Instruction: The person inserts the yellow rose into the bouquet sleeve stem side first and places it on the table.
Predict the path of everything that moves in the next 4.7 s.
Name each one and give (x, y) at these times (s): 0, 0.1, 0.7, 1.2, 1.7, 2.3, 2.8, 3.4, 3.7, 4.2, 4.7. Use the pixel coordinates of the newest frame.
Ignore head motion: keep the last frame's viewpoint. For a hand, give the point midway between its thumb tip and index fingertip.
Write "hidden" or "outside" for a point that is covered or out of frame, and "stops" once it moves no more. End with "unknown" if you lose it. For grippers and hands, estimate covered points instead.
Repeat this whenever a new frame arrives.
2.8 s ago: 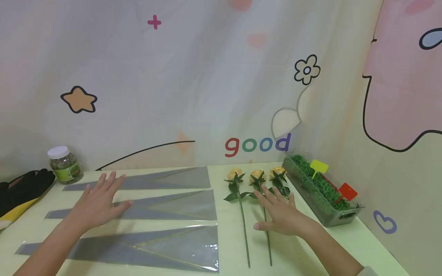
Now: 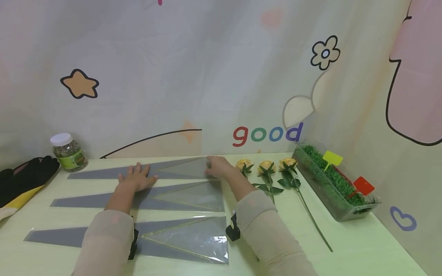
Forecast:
right hand: (209, 164) (210, 166) (209, 164) (215, 159) (215, 158) stops

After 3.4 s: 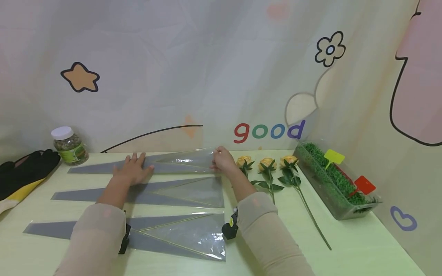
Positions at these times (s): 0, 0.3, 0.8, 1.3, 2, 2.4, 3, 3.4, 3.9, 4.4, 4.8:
yellow rose: (247, 169) (247, 169) (247, 169) (247, 169) (247, 169) (247, 169) (250, 191) (250, 189) (253, 169) (261, 155) (264, 146)
left hand: (158, 157) (183, 151) (205, 152) (205, 153) stops
right hand: (217, 152) (217, 152) (216, 151) (216, 151) (225, 146) (242, 167) (248, 179) (248, 176) (253, 156) (264, 144) (272, 138)

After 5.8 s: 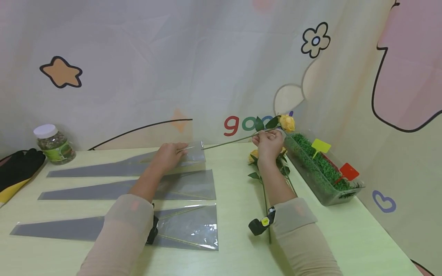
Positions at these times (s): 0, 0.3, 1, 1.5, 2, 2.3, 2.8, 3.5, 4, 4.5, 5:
yellow rose: (254, 136) (248, 137) (236, 140) (225, 142) (215, 145) (209, 148) (204, 148) (202, 148) (198, 150) (196, 150) (194, 152)
right hand: (263, 131) (258, 132) (247, 135) (237, 137) (228, 140) (223, 142) (221, 140) (219, 141) (218, 141) (217, 141) (214, 142)

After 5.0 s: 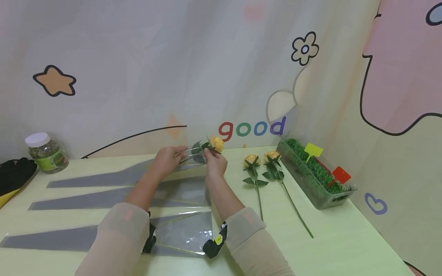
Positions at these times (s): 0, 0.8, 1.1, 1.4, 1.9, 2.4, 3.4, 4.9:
yellow rose: (189, 157) (185, 157) (185, 157) (184, 157) (183, 156) (181, 157) (183, 155) (180, 160)
right hand: (209, 148) (210, 146) (212, 144) (213, 144) (213, 144) (209, 146) (204, 149) (200, 150)

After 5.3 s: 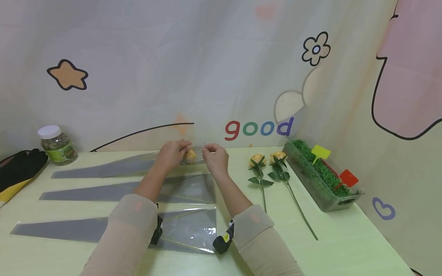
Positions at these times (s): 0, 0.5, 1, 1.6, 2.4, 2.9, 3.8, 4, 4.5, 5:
yellow rose: (186, 156) (183, 158) (166, 160) stops
left hand: (195, 146) (191, 147) (167, 140) (138, 166) (140, 187) unknown
right hand: (207, 148) (206, 151) (208, 152) (206, 168) (209, 182) (212, 182) (210, 187) (209, 187) (209, 185) (210, 183)

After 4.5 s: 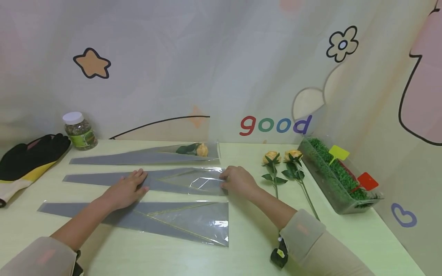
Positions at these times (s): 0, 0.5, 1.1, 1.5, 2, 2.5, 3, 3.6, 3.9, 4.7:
right hand: (222, 180) (224, 177) (224, 176) (225, 172) (224, 170) (224, 169) (227, 169) (227, 175) (228, 174) (228, 170)

